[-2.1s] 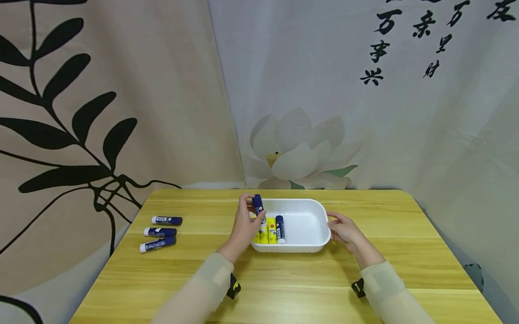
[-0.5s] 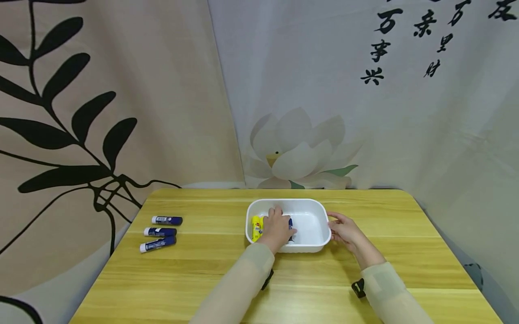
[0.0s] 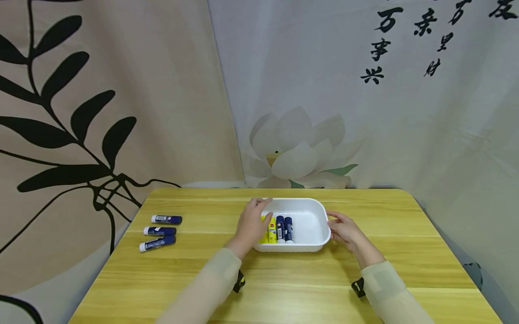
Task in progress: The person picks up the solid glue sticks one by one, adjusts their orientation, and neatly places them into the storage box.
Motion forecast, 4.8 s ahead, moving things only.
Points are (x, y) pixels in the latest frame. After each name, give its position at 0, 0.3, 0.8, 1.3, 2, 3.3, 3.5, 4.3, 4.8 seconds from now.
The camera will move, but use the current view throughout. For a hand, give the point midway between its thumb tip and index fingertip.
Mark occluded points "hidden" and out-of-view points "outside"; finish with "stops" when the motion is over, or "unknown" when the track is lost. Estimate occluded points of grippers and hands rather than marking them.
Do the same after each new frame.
dark blue glue stick: (157, 243) (157, 243) (157, 243) (162, 243) (166, 236) (239, 205) (256, 206) (300, 223) (298, 230)
left hand: (266, 206) (226, 211) (166, 232) (162, 241) (168, 231) (234, 199) (250, 199) (297, 219) (296, 227)

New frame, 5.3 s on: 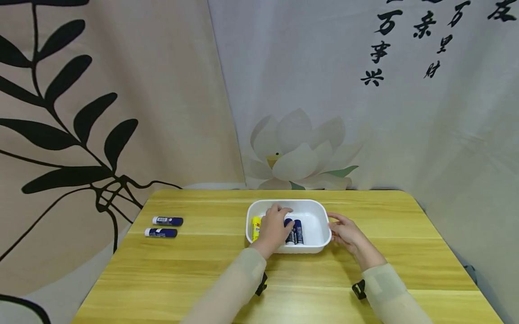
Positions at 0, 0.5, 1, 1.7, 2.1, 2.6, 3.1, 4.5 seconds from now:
dark blue glue stick: (161, 232) (161, 232) (161, 232) (164, 235) (167, 236) (185, 222) (212, 221) (281, 212)
left hand: (287, 215) (230, 210) (181, 224) (162, 234) (163, 234) (184, 219) (210, 214) (278, 203)

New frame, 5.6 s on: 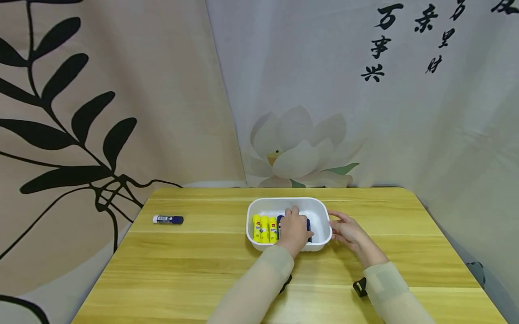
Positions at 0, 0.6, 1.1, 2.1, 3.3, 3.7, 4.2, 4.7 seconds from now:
dark blue glue stick: (169, 220) (169, 220) (169, 220) (169, 220) (182, 214) (200, 208) (225, 201) (258, 201)
left hand: (304, 227) (303, 220) (265, 204) (179, 215) (175, 214) (199, 204) (223, 197) (257, 197)

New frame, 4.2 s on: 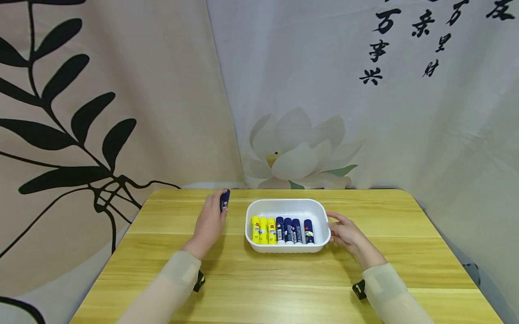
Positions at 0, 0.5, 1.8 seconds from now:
dark blue glue stick: (224, 202) (258, 202) (316, 226)
left hand: (222, 199) (256, 199) (315, 221)

